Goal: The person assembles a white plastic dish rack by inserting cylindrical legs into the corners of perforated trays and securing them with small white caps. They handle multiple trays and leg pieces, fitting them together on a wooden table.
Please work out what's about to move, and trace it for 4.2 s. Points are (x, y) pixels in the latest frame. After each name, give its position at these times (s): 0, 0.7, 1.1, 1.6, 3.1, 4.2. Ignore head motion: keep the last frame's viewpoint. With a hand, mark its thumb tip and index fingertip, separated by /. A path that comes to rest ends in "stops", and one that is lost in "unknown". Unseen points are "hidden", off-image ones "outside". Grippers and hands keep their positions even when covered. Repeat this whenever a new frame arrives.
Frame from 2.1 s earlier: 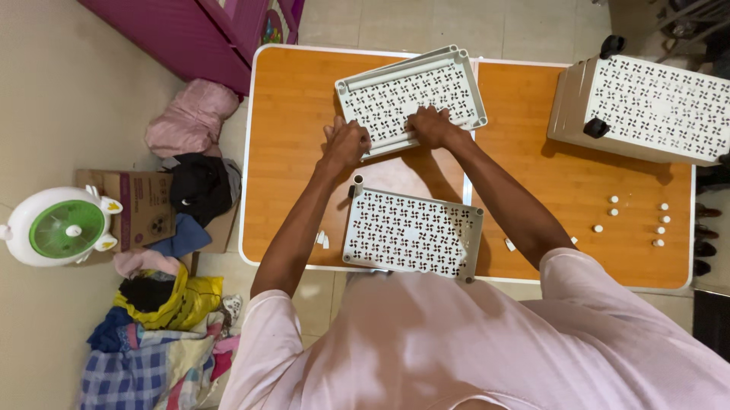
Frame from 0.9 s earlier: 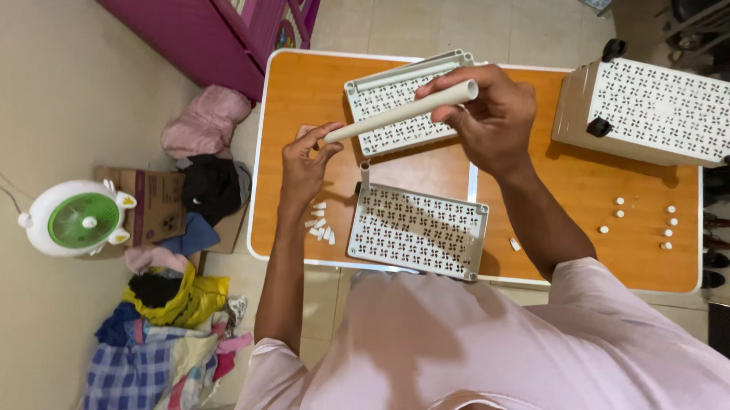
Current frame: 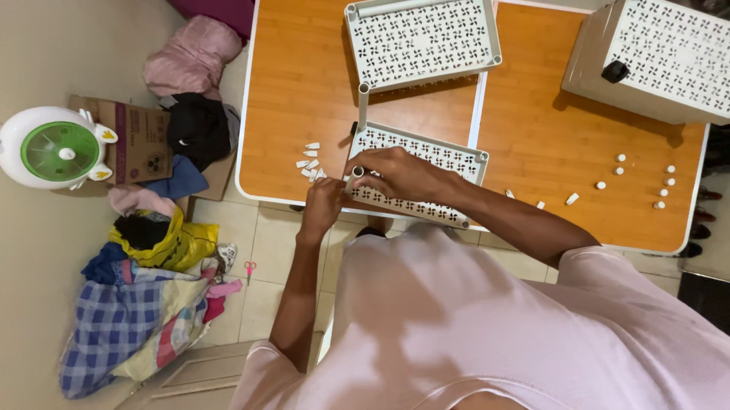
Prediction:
white plastic tube leg: (355, 177) (348, 196) (349, 202) (351, 202) (342, 201) (353, 195)
white perforated tray with wheels: (416, 177) (418, 172) (420, 173) (421, 173) (421, 173) (427, 166)
right hand: (356, 188)/(352, 171) (353, 206)/(337, 194) (352, 213)/(345, 200) (356, 210)/(348, 202) (347, 206)/(336, 197) (349, 204)/(348, 191)

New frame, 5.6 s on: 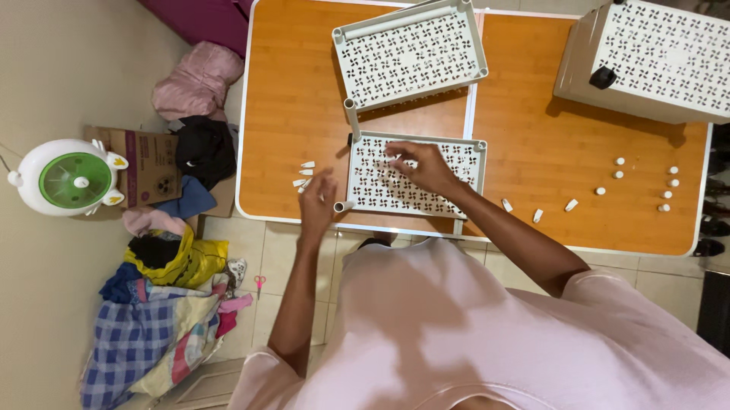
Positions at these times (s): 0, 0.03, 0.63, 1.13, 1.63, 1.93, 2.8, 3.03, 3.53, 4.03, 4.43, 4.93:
white plastic tube leg: hidden hidden (400, 99) (410, 106) (419, 63) (443, 32) (539, 106) (526, 122) (514, 129) (508, 130) (501, 126) (498, 127)
left hand: (335, 181)/(332, 170) (331, 174)/(328, 164) (372, 85)/(376, 78) (376, 125)/(374, 114) (369, 88)/(368, 74) (360, 62)/(363, 46) (447, 141)/(452, 124) (471, 149)/(476, 137) (478, 146)/(485, 136) (472, 149)/(484, 141) (479, 150)/(486, 142) (482, 152)/(484, 131)
right hand: (391, 164)/(386, 145) (395, 158)/(391, 139) (440, 85)/(436, 75) (449, 97)/(449, 100) (468, 54)/(468, 48) (512, 18)/(512, 9) (599, 81)/(612, 67) (557, 106)/(566, 90) (538, 116)/(546, 102) (518, 133)/(514, 121) (510, 127)/(510, 118) (502, 135)/(501, 129)

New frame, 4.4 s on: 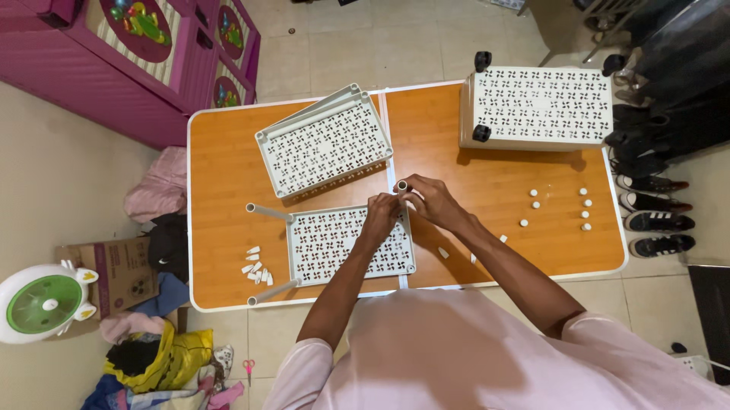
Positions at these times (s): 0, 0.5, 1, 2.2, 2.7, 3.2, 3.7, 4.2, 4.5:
white plastic tube leg: (313, 117) (313, 117) (313, 117) (313, 117) (317, 118) (317, 121) (325, 124) (337, 123) (350, 117)
left hand: (400, 208)/(404, 200) (404, 209)/(400, 191) (395, 207)/(400, 200) (374, 195)/(373, 181) (308, 143)/(290, 125) (305, 150)/(295, 132) (311, 151)/(293, 127) (304, 140)/(298, 127) (305, 148)/(302, 127)
right hand: (402, 194)/(400, 186) (403, 199)/(401, 194) (403, 195)/(404, 188) (413, 188)/(396, 179) (361, 123)/(348, 106) (362, 120)/(349, 102) (363, 116)/(358, 110) (374, 107)/(371, 103) (389, 101)/(386, 94)

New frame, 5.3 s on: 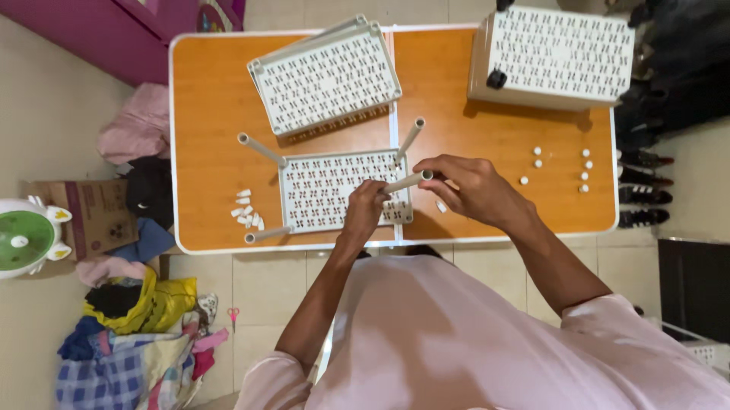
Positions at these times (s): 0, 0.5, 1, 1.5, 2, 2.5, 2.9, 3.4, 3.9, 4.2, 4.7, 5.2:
white plastic tube leg: (407, 182) (424, 217) (426, 231) stops
left hand: (384, 197)/(387, 188) (404, 221)/(409, 213) (412, 225)/(414, 217) (411, 227)/(412, 219) (412, 226)/(411, 221) (415, 225)/(413, 220) (412, 228)/(411, 221) (407, 229)/(408, 221) (404, 230)/(406, 223) (408, 227)/(406, 223) (409, 230)/(408, 221) (379, 215)/(364, 194)
right hand: (423, 187)/(421, 171) (436, 225)/(436, 211) (430, 242)/(430, 228) (432, 244)/(431, 232) (429, 241)/(425, 229) (433, 237)/(425, 225) (428, 237)/(422, 227) (426, 231)/(418, 222) (435, 237)/(413, 231) (434, 232)/(414, 224) (423, 230)/(413, 225) (439, 196)/(436, 180)

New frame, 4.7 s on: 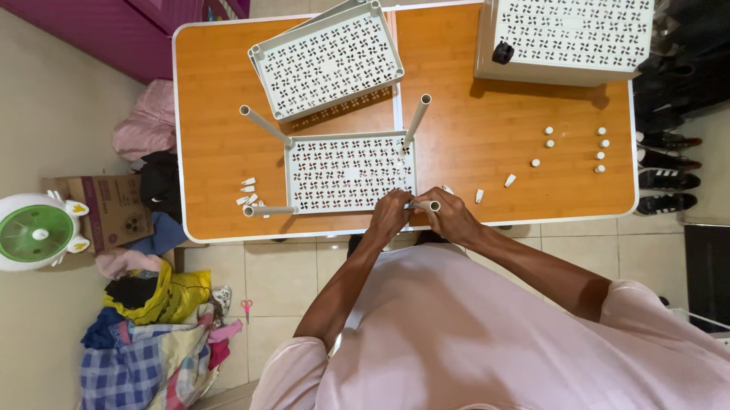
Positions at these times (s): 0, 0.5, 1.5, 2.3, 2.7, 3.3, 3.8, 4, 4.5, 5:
white perforated tray: (327, 64) (327, 64) (322, 50) outside (349, 10) (337, 123) (337, 147) stops
left hand: (415, 210)/(413, 201) (383, 193)/(367, 172) (302, 87)/(266, 85) (258, 53)/(239, 27) (258, 118)/(230, 85) (263, 204)/(249, 162) (268, 216)/(253, 175) (266, 218)/(253, 173) (263, 220)/(252, 173) (266, 218)/(256, 192)
right hand: (428, 207)/(417, 201) (444, 172)/(440, 155) (399, 66)/(397, 55) (494, 10)/outside (514, 82)/(520, 56) (469, 186)/(480, 162) (465, 206)/(477, 187) (464, 207)/(476, 188) (467, 215)/(481, 199) (466, 210)/(473, 186)

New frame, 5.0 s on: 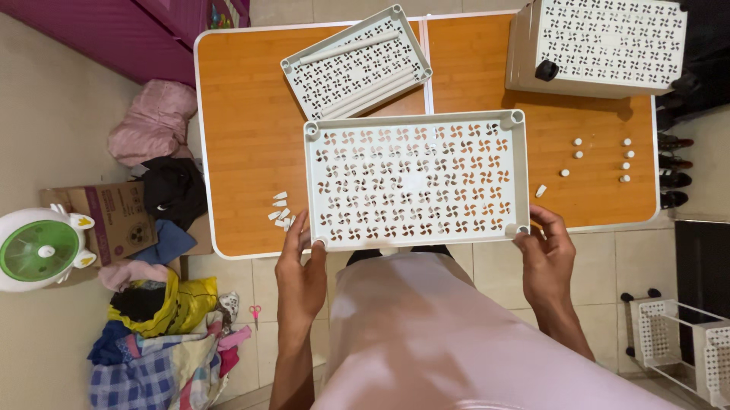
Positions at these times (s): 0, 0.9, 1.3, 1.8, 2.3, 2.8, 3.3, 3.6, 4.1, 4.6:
white perforated tray: (415, 181) (407, 185) (405, 189) (405, 189) (407, 187) (405, 178) (409, 172) (408, 172) (408, 169) (403, 173)
left hand: (318, 243)/(305, 215) (308, 248)/(306, 225) (308, 257)/(299, 223) (310, 255)/(308, 226) (313, 252)/(326, 242) (319, 253)/(330, 240) (324, 246)/(333, 232) (326, 244)/(338, 233) (280, 196)/(274, 175) (305, 158)/(281, 138)
right hand: (521, 233)/(527, 208) (516, 233)/(519, 219) (516, 234)/(518, 219) (514, 230)/(516, 213) (515, 228)/(504, 218) (520, 210)/(506, 215) (525, 196)/(510, 198) (522, 198)/(504, 196) (545, 146)/(535, 135) (489, 104)/(494, 87)

